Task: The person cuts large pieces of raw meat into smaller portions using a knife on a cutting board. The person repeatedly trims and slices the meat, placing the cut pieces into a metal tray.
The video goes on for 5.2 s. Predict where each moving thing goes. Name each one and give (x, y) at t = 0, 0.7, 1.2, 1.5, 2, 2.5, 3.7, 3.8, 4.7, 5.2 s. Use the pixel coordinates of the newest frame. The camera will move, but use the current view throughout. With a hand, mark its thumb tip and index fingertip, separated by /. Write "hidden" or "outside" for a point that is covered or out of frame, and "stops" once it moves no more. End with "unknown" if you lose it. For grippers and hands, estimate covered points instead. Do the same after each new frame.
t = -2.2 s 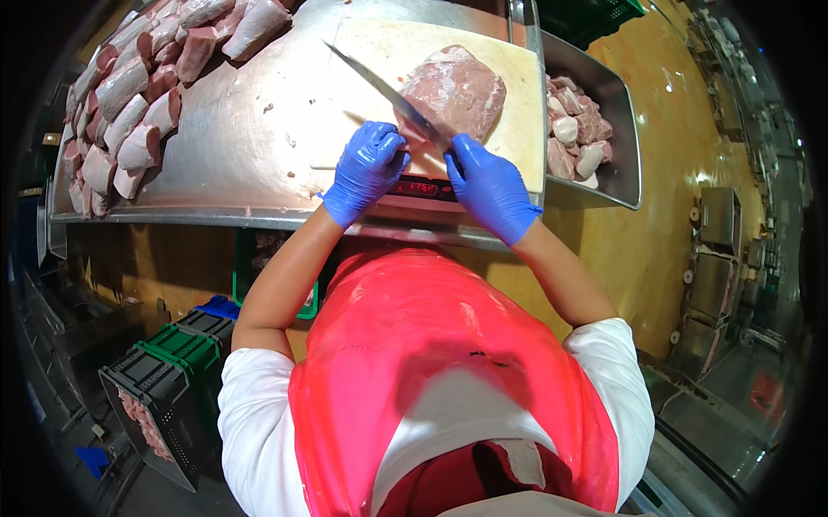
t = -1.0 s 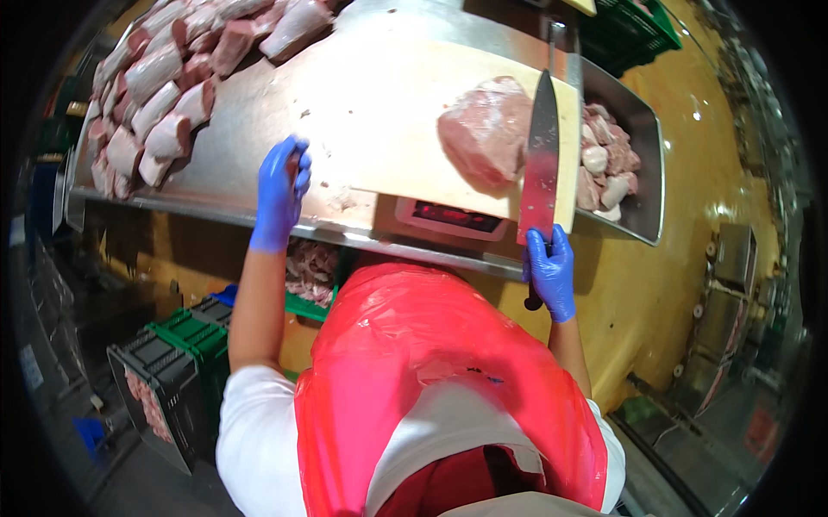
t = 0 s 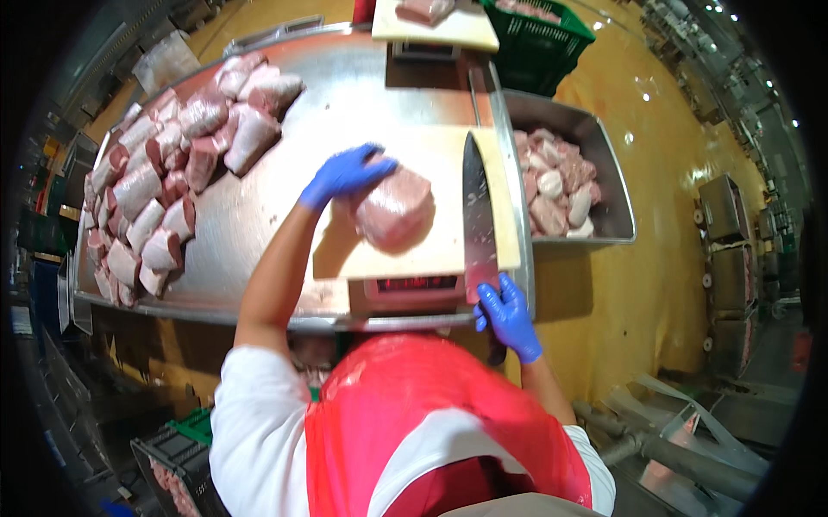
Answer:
large knife with black handle: (481, 246) (475, 162) (399, 183) (425, 238) (470, 212) (434, 257) (466, 167) (471, 161) (425, 267) (420, 205)
large chunk of raw pork: (392, 207) (418, 196) (413, 197) (413, 197) (413, 197) (413, 197) (425, 210) (414, 203) (425, 202) (425, 202)
small pork trimming: hidden hidden hidden hidden (384, 242) (385, 260) hidden hidden hidden hidden
left hand: (393, 167)/(380, 147) (399, 217)/(382, 179) (384, 242)/(380, 230) (388, 240)/(386, 231) (393, 259)/(386, 244) (380, 274)/(375, 265) (402, 214)/(397, 188) (372, 216)/(371, 196) (364, 221)/(363, 213) (378, 240)/(375, 231)
right hand: (481, 288)/(483, 292) (467, 180)/(467, 184) (417, 226)/(425, 223) (462, 276)/(470, 270) (491, 271)/(493, 261) (488, 296)/(484, 287) (461, 189)/(464, 197) (463, 178)/(466, 186) (455, 319)/(448, 275) (428, 255)/(439, 208)

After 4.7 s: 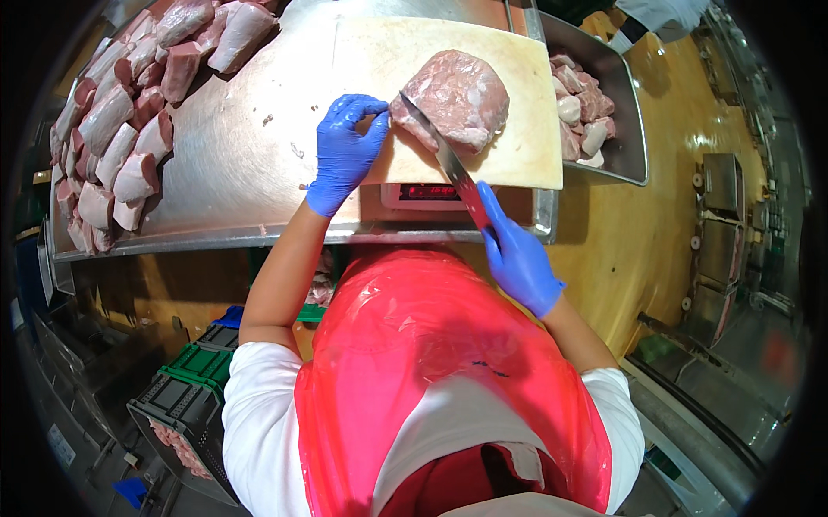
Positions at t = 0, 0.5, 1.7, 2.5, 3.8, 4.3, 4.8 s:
large knife with black handle: (455, 172) (461, 98) (412, 94) (533, 65) (504, 171) (417, 89) (493, 138)
small pork trimming: hidden (396, 130) (404, 110) hidden hidden hidden hidden
small pork trimming: hidden hidden hidden hidden (439, 130) (423, 137) (430, 143)
left hand: (381, 115)/(381, 106) (398, 138)/(397, 127) (393, 126)/(387, 118) (295, 214)/(281, 193) (422, 128)/(425, 116) (410, 147)/(415, 143) (416, 159)/(418, 138)
right hand: (486, 234)/(485, 184) (469, 158)/(485, 105) (418, 176)/(427, 106) (534, 67)/(527, 67) (559, 228)/(549, 186) (458, 148)/(447, 95) (543, 224)/(525, 176)

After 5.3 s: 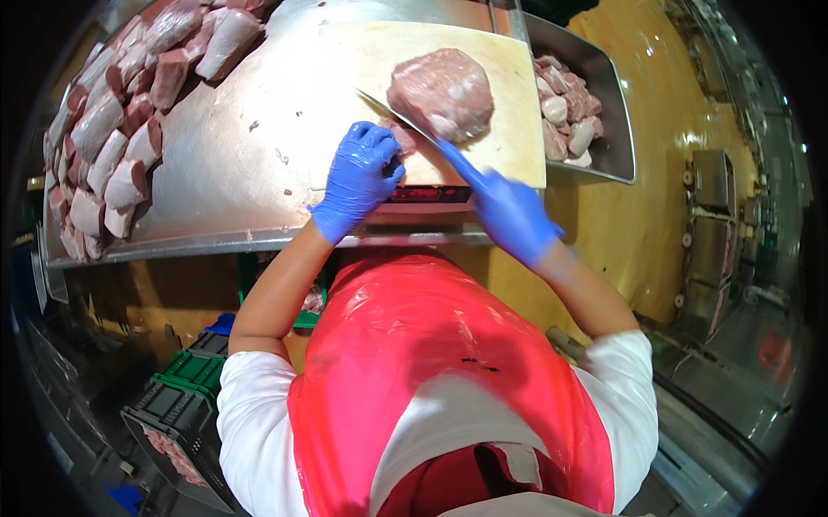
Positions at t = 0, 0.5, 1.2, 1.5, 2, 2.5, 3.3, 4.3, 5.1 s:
large knife with black handle: (424, 134) (533, 194) (492, 110) (489, 115) (526, 132) (517, 94) (424, 101) (456, 159) (488, 127)
small pork trimming: (400, 137) (395, 137) (255, 288) hidden hidden hidden hidden hidden hidden
left hand: (396, 162)/(397, 151) (412, 140)/(387, 82) (260, 280)/(238, 273) (316, 173)/(298, 141) (397, 95)/(397, 60) (279, 143)/(273, 115) (329, 150)/(334, 143) (401, 157)/(397, 154) (286, 306)/(284, 313)
right hand: (485, 193)/(449, 146) (562, 249)/(566, 202) (486, 125)/(486, 103) (494, 184)/(502, 120) (515, 182)/(532, 139) (514, 116)/(510, 102) (461, 146)/(458, 120) (504, 195)/(507, 189) (489, 173)/(490, 174)

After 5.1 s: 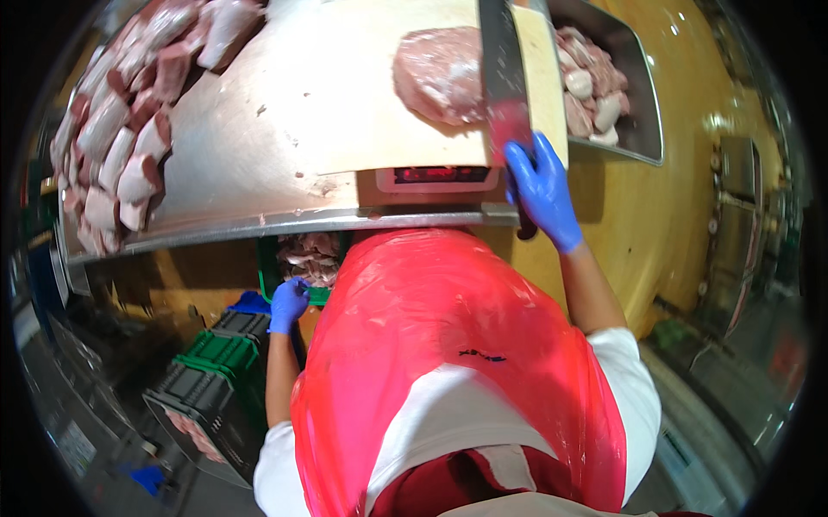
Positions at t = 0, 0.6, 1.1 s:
large knife with black handle: (506, 103) (498, 57) (438, 81)
left hand: (305, 283)/(303, 290) (405, 86)/(394, 64) (320, 152)/(317, 142)
right hand: (507, 153)/(509, 153) (487, 78)/(492, 86) (480, 130)/(486, 126)

